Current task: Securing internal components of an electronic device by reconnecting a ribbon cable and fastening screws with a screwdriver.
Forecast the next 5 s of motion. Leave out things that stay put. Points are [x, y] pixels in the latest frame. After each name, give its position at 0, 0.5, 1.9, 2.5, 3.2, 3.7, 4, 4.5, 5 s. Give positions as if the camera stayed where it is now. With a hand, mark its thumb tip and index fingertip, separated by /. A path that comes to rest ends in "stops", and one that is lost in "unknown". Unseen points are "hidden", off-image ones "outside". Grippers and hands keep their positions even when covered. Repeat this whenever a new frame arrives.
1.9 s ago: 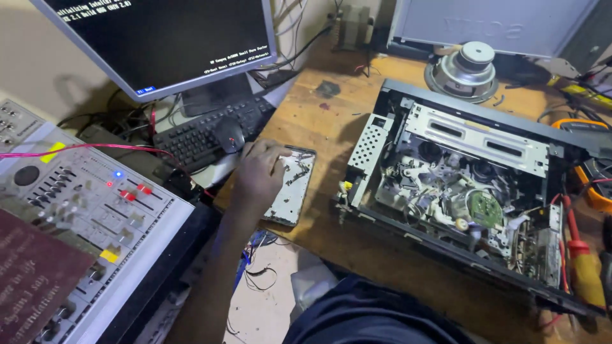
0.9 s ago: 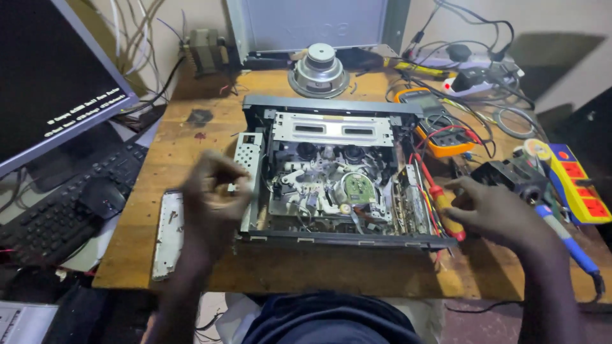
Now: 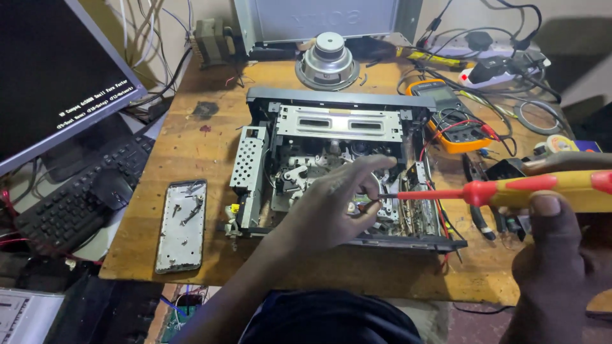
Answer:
red and yellow screwdriver: [521, 191] [527, 186] [453, 168] [431, 169] [421, 165] [420, 168] [428, 161] [420, 167] [418, 174]
left hand: [379, 208]/[391, 165] [378, 206]/[387, 151] [368, 198]/[380, 169] [417, 212]/[408, 182] [410, 203]/[407, 178] [376, 212]/[414, 163] [365, 214]/[385, 166] [362, 205]/[381, 180] [407, 212]/[408, 176]
right hand: [552, 190]/[537, 178] [561, 186]/[530, 180] [443, 163]/[487, 131] [405, 176]/[436, 142] [398, 165]/[436, 143] [426, 165]/[430, 141] [411, 166]/[430, 135] [407, 184]/[414, 142] [411, 192]/[410, 150]

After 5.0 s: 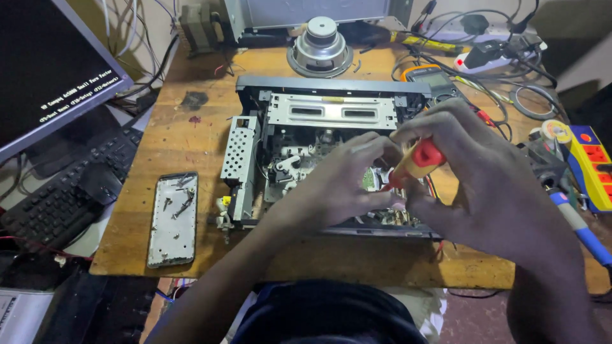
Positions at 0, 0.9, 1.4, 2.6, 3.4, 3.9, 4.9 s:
red and yellow screwdriver: [413, 164] [428, 162] [427, 161] [459, 153] [519, 149] [517, 147] [484, 166]
small metal screw: hidden hidden hidden [387, 193] [406, 183] [406, 182] [390, 186]
left hand: [402, 204]/[403, 167] [424, 195]/[412, 163] [409, 194]/[426, 163] [365, 208]/[379, 154] [369, 198]/[372, 158] [369, 206]/[369, 158] [368, 202]/[361, 168]
right hand: [405, 183]/[404, 140] [386, 166]/[419, 153] [397, 158]/[418, 146] [427, 151]/[442, 149] [501, 136]/[520, 129] [502, 133]/[514, 129] [470, 158]/[466, 167]

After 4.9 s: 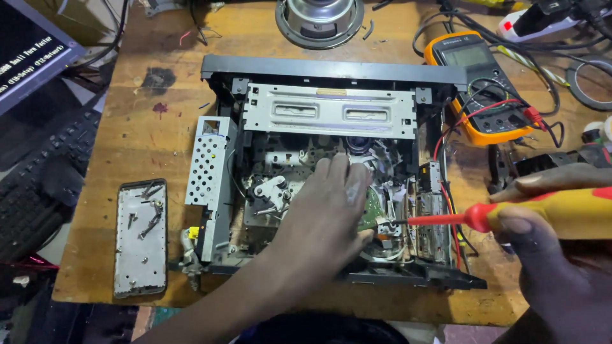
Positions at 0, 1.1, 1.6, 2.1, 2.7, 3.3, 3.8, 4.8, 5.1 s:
red and yellow screwdriver: [531, 216] [491, 211] [463, 204] [466, 207] [467, 214] [476, 214] [467, 213] [495, 265] [484, 293]
small metal screw: [397, 222] [384, 221] hidden hidden hidden hidden hidden hidden hidden
left hand: [368, 234]/[361, 192] [387, 237]/[385, 181] [425, 229]/[421, 214] [434, 236]/[427, 223] [424, 240]/[435, 217] [426, 243]/[432, 229] [428, 248]/[419, 239] [427, 254]/[450, 224] [403, 252]/[450, 185]
right hand: [512, 203]/[503, 209] [447, 204]/[481, 188] [411, 216]/[449, 188] [424, 219]/[462, 183] [419, 231]/[465, 197] [437, 228]/[482, 194] [431, 232]/[470, 199] [446, 263]/[473, 218] [496, 300]/[486, 260]

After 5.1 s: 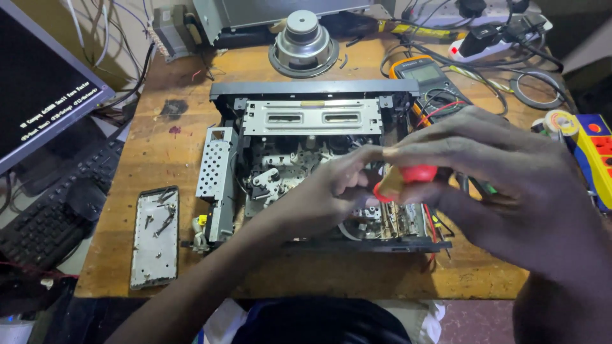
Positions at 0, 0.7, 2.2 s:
left hand: [370, 203]/[397, 146] [366, 208]/[381, 184] [397, 211]/[407, 184]
right hand: [406, 185]/[393, 156] [402, 197]/[377, 162] [382, 206]/[373, 158]

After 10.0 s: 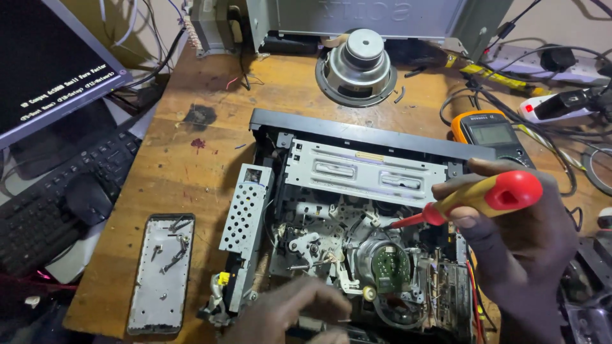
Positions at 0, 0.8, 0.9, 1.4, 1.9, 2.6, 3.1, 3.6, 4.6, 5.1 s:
red and yellow screwdriver: [464, 203] [453, 206] [455, 226] [470, 226] [443, 238] [457, 226] [465, 237] [447, 231] outside [567, 286]
left hand: [346, 334]/[350, 315] [431, 249]/[439, 213] [429, 240]/[453, 218] [448, 259]/[437, 216] [427, 263]/[446, 233] [416, 235]/[443, 213] [430, 247]/[434, 218] [417, 251]/[428, 220] [393, 325]/[421, 314] [400, 311]/[412, 306]
right hand: [460, 213]/[478, 169] [491, 230]/[515, 164] [509, 241]/[548, 163] [431, 227]/[506, 231] [453, 251]/[465, 216] [499, 226]/[462, 206] [457, 232]/[466, 217] [451, 252]/[457, 211] outside [531, 262]/[535, 235]

